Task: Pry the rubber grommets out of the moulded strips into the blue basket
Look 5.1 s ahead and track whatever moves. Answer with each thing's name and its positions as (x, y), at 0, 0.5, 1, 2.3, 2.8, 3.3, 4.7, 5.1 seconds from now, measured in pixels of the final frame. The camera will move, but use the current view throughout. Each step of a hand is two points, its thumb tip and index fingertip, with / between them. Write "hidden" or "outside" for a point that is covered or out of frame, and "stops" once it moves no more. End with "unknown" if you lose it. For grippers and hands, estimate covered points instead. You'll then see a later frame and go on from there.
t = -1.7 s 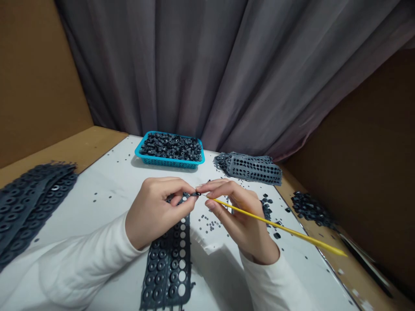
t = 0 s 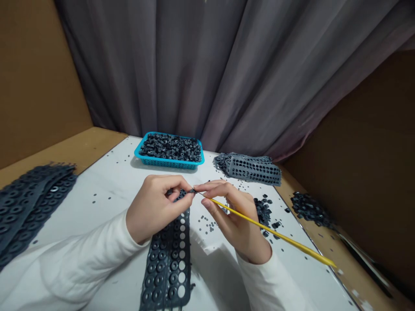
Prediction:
yellow pry tool: (266, 228) (250, 222) (252, 204) (263, 194) (260, 185) (262, 182) (276, 201) (273, 224)
black rubber grommet: (193, 191) (195, 191) (194, 189) (183, 178) hidden hidden hidden hidden
left hand: (191, 194)/(189, 198) (195, 192)/(190, 194) (193, 191)/(193, 190) (183, 182)/(191, 170) (181, 142)/(190, 139) (193, 140)/(192, 134) (201, 197)/(200, 186) (199, 198)/(199, 185)
right hand: (205, 202)/(204, 202) (201, 196)/(199, 199) (203, 194)/(205, 197) (222, 175)/(222, 178) (229, 170)/(228, 175) (232, 168)/(231, 174) (230, 185)/(228, 188) (214, 205)/(216, 205)

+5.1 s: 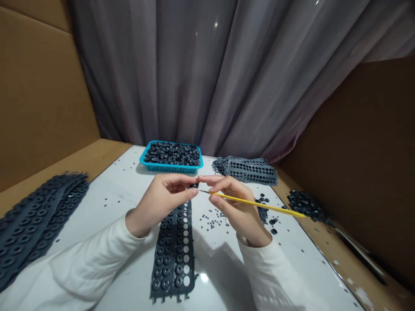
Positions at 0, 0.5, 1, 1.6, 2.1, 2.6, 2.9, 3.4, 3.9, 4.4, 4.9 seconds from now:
yellow pry tool: (254, 204) (249, 200) (248, 199) (252, 202) (253, 200) (251, 195) (252, 201) (251, 205) (251, 198) (246, 194) (246, 195)
black rubber grommet: (195, 186) (196, 190) (196, 191) (198, 186) (198, 191) stops
left hand: (199, 191)/(199, 182) (200, 195)/(204, 186) (201, 195)/(195, 189) (201, 190)/(200, 193) (200, 193)/(196, 201) (202, 191)/(197, 201) (202, 191)/(197, 202) (201, 191)/(196, 202) stops
right hand: (211, 194)/(212, 195) (208, 196)/(211, 196) (208, 194)/(210, 194) (209, 190)/(211, 191) (211, 184)/(212, 185) (210, 189)/(213, 190) (208, 191)/(210, 191) (207, 194)/(207, 194) (212, 185)/(213, 186) (209, 190)/(211, 191) (208, 191)/(211, 192)

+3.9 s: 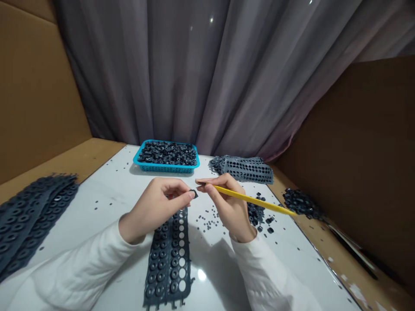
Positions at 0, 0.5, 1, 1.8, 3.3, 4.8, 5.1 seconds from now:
yellow pry tool: (248, 199) (243, 195) (243, 196) (246, 207) (247, 203) (245, 197) (253, 198)
left hand: (196, 194)/(191, 205) (196, 193)/(190, 205) (195, 195)/(189, 206) (195, 195)/(190, 207) (195, 194)/(190, 206) (198, 197)/(197, 202) (199, 199)/(200, 196)
right hand: (207, 186)/(208, 187) (204, 191)/(206, 193) (203, 192)/(207, 193) (202, 197)/(204, 199) (204, 194)/(206, 194) (210, 183)/(211, 184) (218, 186)/(220, 187)

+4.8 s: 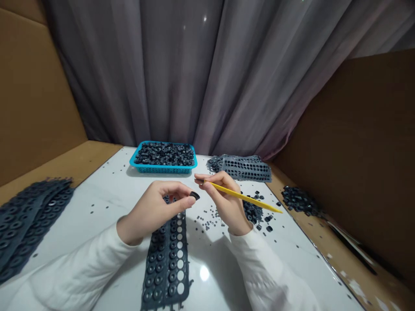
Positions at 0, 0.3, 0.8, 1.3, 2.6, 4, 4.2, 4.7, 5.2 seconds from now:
yellow pry tool: (242, 196) (249, 197) (237, 200) (212, 227) (214, 242) (213, 236) (215, 238) (217, 246) (221, 256)
black rubber grommet: (195, 195) (196, 195) (172, 204) (171, 238) (176, 243) (178, 245) (178, 248) stops
left hand: (195, 197)/(193, 203) (195, 200)/(197, 197) (171, 201)/(180, 208) (171, 238)/(175, 242) (173, 237)/(173, 263) (175, 246)/(178, 263) (176, 246)/(177, 262) (176, 246)/(171, 268) (176, 247)/(174, 267)
right hand: (206, 183)/(207, 184) (214, 186)/(216, 187) (203, 190)/(205, 189) (187, 227)/(188, 225) (182, 240)/(184, 240) (187, 235)/(189, 239) (186, 238)/(189, 241) (183, 244)/(186, 245) (183, 248)/(185, 249)

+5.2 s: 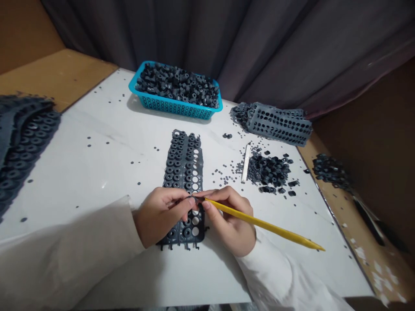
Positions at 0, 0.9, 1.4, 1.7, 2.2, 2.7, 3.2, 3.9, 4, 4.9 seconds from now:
yellow pry tool: (261, 224) (248, 200) (253, 206) (259, 221) (260, 233) (255, 198) (254, 203) (259, 209) (259, 216) (212, 198)
left hand: (194, 198)/(189, 215) (193, 202)/(195, 215) (193, 202)/(193, 218) (192, 201)/(191, 217) (193, 201)/(192, 217) (194, 201)/(198, 214) (192, 202)/(194, 217) (193, 203)/(193, 218) (194, 203)/(191, 219) (196, 201)/(197, 216)
right hand: (204, 203)/(208, 206) (206, 198)/(211, 201) (204, 201)/(207, 203) (204, 206)/(206, 207) (203, 207)/(201, 212) (211, 192)/(215, 194) (204, 200)/(209, 201) (204, 204)/(207, 204) (203, 204)/(205, 206) (244, 164)/(241, 164)

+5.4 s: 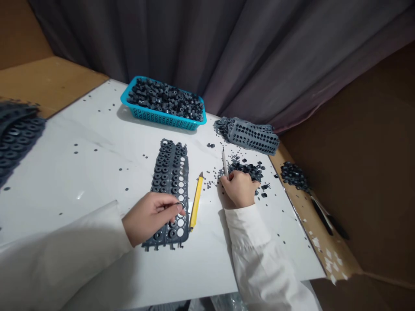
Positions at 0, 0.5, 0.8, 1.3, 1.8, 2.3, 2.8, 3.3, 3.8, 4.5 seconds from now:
white pry tool: (225, 166) (266, 181) (249, 175) (270, 183) (231, 195) (224, 204) (229, 216) (223, 208) (225, 211) (232, 222)
left hand: (182, 205)/(182, 218) (182, 206)/(181, 219) (181, 206)/(181, 219) (182, 207)/(181, 219) (180, 204)/(183, 216) (180, 202)/(174, 219) (179, 202)/(178, 216) stops
right hand: (226, 177)/(228, 183) (278, 165)/(275, 173) (255, 170)/(254, 171) (249, 166)/(240, 171) (202, 190)/(195, 188) (189, 200)/(190, 203) (189, 202)/(191, 203) (190, 200)/(192, 203) (189, 201)/(191, 204) (187, 204)/(186, 202)

